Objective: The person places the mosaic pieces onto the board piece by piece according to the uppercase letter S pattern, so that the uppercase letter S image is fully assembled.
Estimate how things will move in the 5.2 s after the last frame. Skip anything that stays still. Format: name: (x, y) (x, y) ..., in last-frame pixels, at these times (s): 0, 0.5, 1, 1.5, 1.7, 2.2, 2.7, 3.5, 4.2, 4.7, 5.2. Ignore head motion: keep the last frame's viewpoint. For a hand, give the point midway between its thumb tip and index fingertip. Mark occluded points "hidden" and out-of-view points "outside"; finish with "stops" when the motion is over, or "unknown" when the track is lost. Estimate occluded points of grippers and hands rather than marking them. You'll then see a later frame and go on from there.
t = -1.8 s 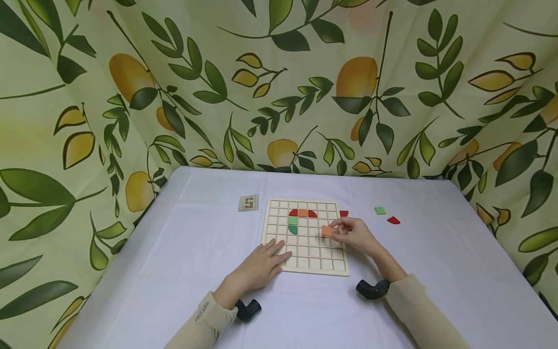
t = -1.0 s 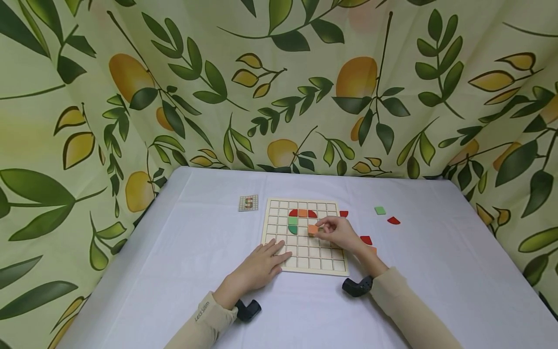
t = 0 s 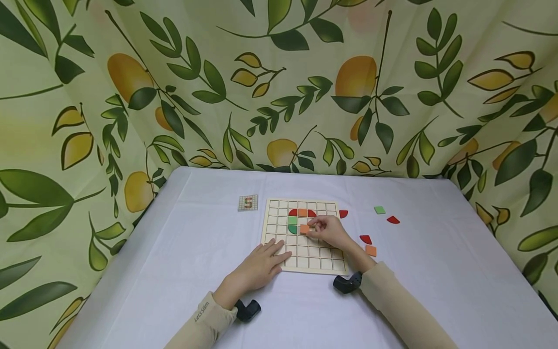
right hand: (310, 232) (308, 232) (308, 232) (307, 232) (308, 232) (314, 228) (322, 228) (337, 231) (348, 231) (356, 232) (363, 233)

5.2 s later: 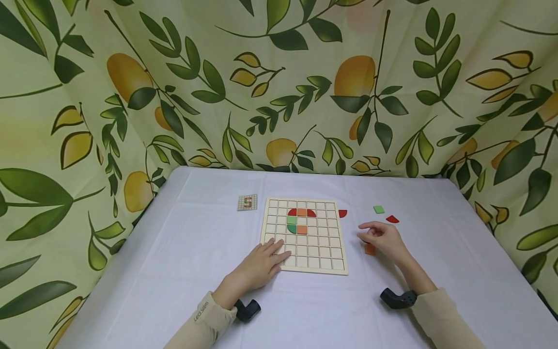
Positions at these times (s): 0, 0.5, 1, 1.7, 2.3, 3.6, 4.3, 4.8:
red quarter-circle mosaic piece: (365, 238) (365, 238) (365, 237) (364, 234) (364, 231) (362, 230) (360, 229) (355, 229)

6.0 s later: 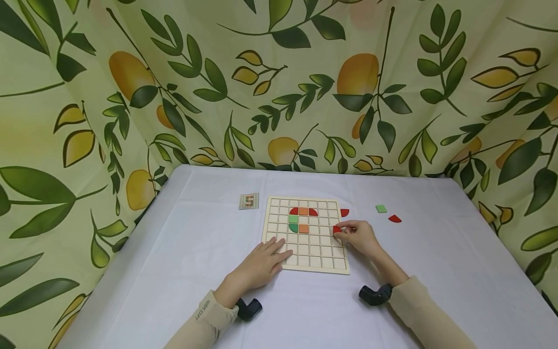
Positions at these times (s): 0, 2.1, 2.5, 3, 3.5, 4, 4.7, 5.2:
red quarter-circle mosaic piece: (337, 230) (315, 229) stops
right hand: (340, 232) (316, 231) (314, 230) (314, 230) (315, 230) (321, 229) (340, 225) (353, 223)

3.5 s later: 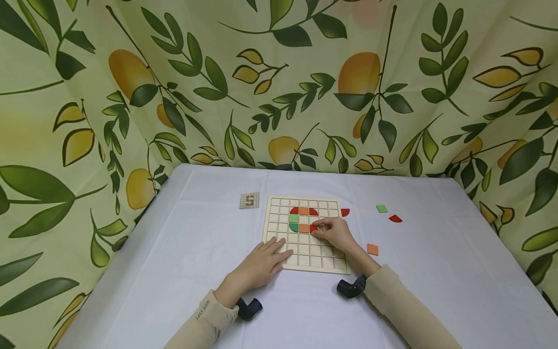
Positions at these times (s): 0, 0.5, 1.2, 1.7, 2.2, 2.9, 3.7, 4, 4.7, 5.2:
right hand: (315, 230) (322, 229) (341, 225) (354, 223) (365, 219) (380, 216) (390, 211) stops

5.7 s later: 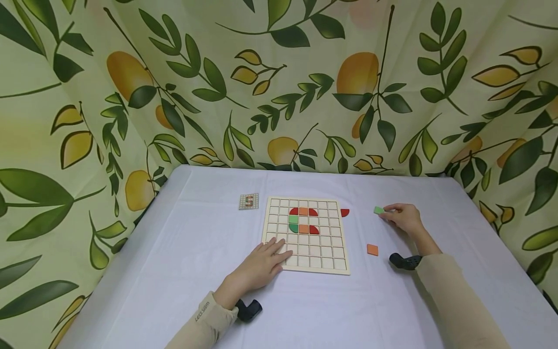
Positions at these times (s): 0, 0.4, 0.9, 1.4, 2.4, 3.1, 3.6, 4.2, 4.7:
light green square mosaic piece: (378, 210) (377, 211) (373, 214) (369, 216) (359, 219) (349, 222) (344, 225) (338, 229) (331, 232)
right hand: (388, 213) (388, 215) (384, 216) (378, 218) (367, 222) (357, 225) (351, 228) (345, 233) (339, 235)

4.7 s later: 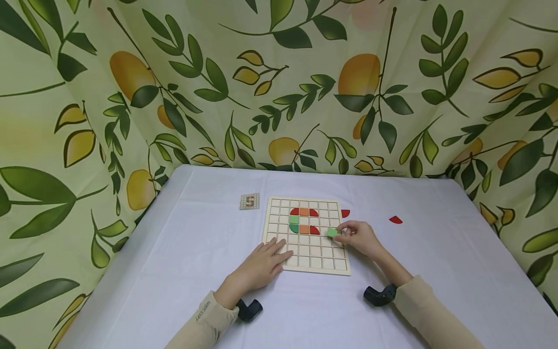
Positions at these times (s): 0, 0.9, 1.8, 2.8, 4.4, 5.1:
light green square mosaic piece: (332, 233) (324, 238) (316, 240) stops
right hand: (340, 236) (330, 241) (322, 244) (321, 243) (348, 238) (352, 225)

